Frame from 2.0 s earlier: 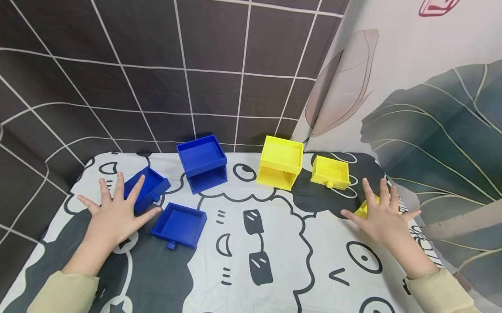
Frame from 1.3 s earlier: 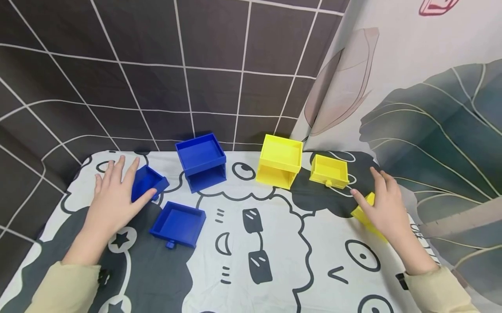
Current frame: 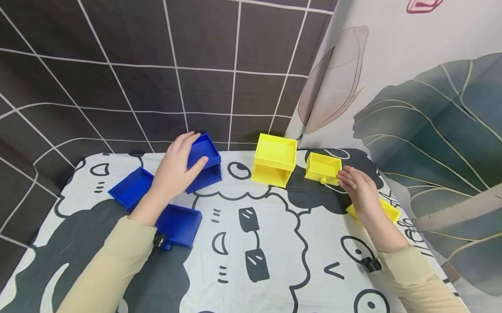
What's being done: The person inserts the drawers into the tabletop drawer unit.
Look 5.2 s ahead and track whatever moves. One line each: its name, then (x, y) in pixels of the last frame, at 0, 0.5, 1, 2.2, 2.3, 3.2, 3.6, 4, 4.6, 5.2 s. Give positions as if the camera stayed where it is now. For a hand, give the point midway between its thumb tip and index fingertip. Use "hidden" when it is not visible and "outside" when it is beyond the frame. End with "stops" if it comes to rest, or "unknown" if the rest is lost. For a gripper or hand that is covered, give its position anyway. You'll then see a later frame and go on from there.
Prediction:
small yellow drawer with knob: (323, 169) (323, 169) (323, 169) (324, 166) (324, 166) (323, 170) (321, 174) (318, 179) (309, 186) (289, 188)
left hand: (204, 146) (238, 142) (260, 142) (267, 141) (268, 141) (264, 141) (261, 141) stops
right hand: (350, 166) (337, 170) (330, 181) (326, 177) (325, 177) (326, 179) (326, 183) (325, 190) (317, 199) (297, 201)

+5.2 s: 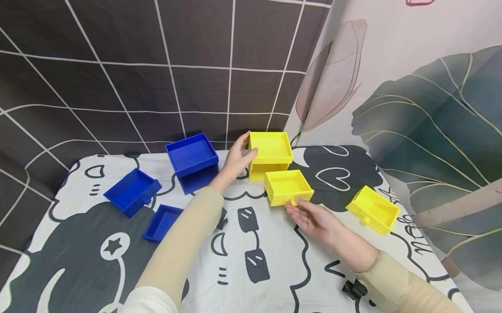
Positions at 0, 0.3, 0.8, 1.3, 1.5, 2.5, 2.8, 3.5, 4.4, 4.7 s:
small yellow drawer with knob: (288, 187) (279, 187) (275, 181) (274, 178) (275, 177) (272, 172) (271, 170) (270, 167) stops
right hand: (296, 200) (288, 201) (282, 195) (280, 192) (280, 191) (274, 179) (273, 173) (277, 174) (311, 197) (324, 204)

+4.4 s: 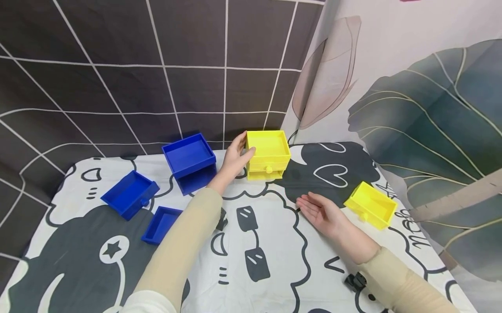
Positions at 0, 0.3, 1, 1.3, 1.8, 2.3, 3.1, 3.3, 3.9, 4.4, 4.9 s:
small yellow drawer with knob: (371, 205) (371, 205) (371, 205) (371, 205) (371, 205) (371, 205) (371, 203) (371, 203) (370, 202) (350, 195) (328, 193)
right hand: (309, 195) (322, 201) (344, 213) (352, 217) (362, 220) (370, 218) (369, 214) (369, 213) (369, 212) (352, 209) (331, 208)

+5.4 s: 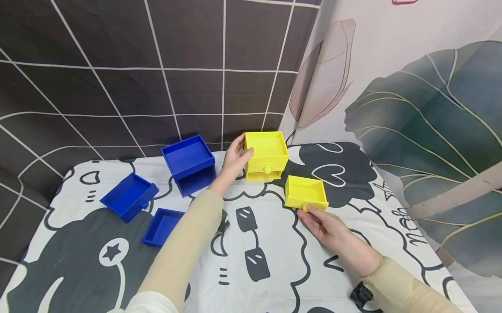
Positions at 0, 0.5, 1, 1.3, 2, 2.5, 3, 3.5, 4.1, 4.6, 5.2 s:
small yellow drawer with knob: (306, 193) (290, 193) (275, 193) (269, 190) (267, 186) (267, 186) (268, 184) (265, 179) (265, 175) (271, 172) (271, 172)
right hand: (309, 208) (292, 208) (278, 207) (273, 204) (272, 197) (272, 196) (271, 193) (269, 181) (268, 177) (273, 180) (271, 172)

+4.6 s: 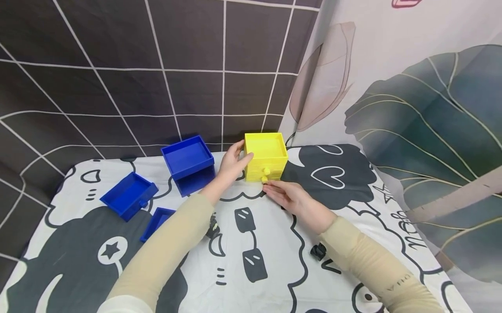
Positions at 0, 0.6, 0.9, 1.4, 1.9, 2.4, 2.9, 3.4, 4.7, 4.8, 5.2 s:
small blue drawer with knob: (158, 222) (158, 222) (158, 222) (158, 222) (158, 222) (158, 222) (158, 222) (158, 222) (169, 228) stops
left hand: (251, 146) (246, 156) (237, 163) (215, 176) (178, 188) (151, 215) (156, 255) (164, 266) (168, 251) stops
right hand: (272, 181) (270, 173) (264, 168) (245, 157) (226, 149) (214, 145) (210, 142) (205, 140) (205, 140) (207, 141) (211, 141)

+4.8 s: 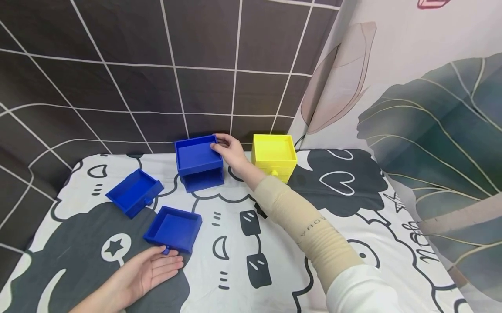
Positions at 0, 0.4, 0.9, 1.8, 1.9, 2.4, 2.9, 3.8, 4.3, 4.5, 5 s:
small blue drawer with knob: (173, 230) (171, 231) (174, 226) (196, 203) (198, 202) (202, 194) (204, 190) (203, 185) (204, 182) (202, 180) (202, 175)
left hand: (172, 252) (173, 253) (177, 247) (196, 217) (198, 215) (207, 206) (209, 202) (210, 195) (211, 189) (210, 185) (210, 177)

